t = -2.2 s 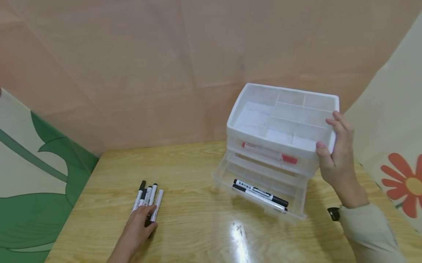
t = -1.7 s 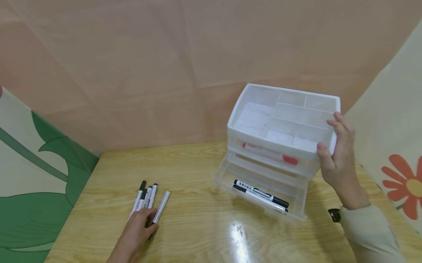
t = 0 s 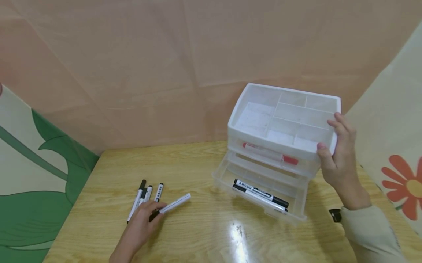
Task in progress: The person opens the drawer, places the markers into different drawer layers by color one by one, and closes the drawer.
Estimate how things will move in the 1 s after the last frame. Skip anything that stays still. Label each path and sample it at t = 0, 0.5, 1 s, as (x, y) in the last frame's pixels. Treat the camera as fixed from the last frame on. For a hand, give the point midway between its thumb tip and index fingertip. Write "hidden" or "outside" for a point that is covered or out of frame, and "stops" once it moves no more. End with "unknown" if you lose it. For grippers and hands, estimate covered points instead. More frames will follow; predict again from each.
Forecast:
white marker with black cap: (171, 207) (174, 201) (178, 196)
left hand: (174, 211) (176, 206) (180, 200)

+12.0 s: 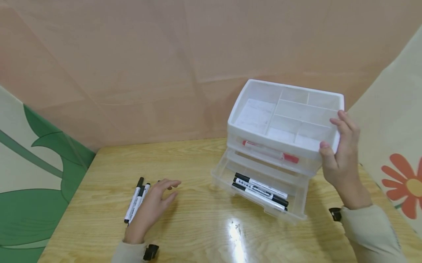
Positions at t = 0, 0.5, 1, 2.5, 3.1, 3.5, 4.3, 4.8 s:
left hand: (187, 189) (179, 193) (175, 195) (161, 208) (162, 209) (162, 208) (162, 211) (164, 208)

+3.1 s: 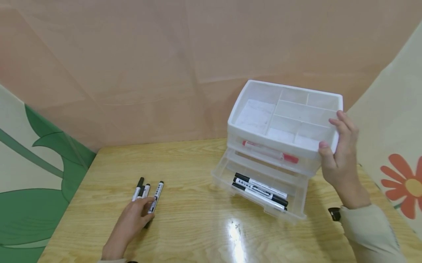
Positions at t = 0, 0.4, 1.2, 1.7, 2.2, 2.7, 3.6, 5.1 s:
white marker with black cap and black end: (154, 204) (154, 204) (159, 201) (161, 200) (164, 197) (167, 190) (177, 179) (205, 169)
left hand: (162, 209) (162, 208) (163, 211) (164, 208) (168, 204) (169, 196) (177, 184) (202, 172)

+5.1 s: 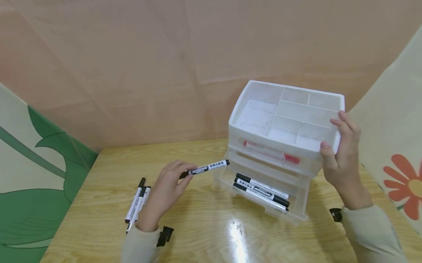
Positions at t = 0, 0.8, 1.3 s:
white marker with black cap and black end: (204, 169) (223, 167) (236, 167)
left hand: (203, 172) (220, 169) (231, 170)

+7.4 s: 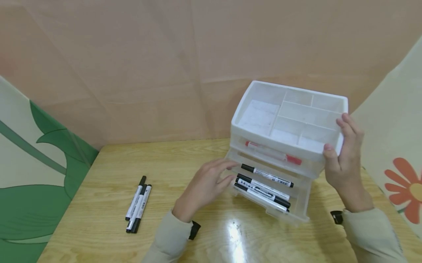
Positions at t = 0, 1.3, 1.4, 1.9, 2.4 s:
left hand: (243, 172) (219, 176) (218, 176) (212, 178) (208, 181)

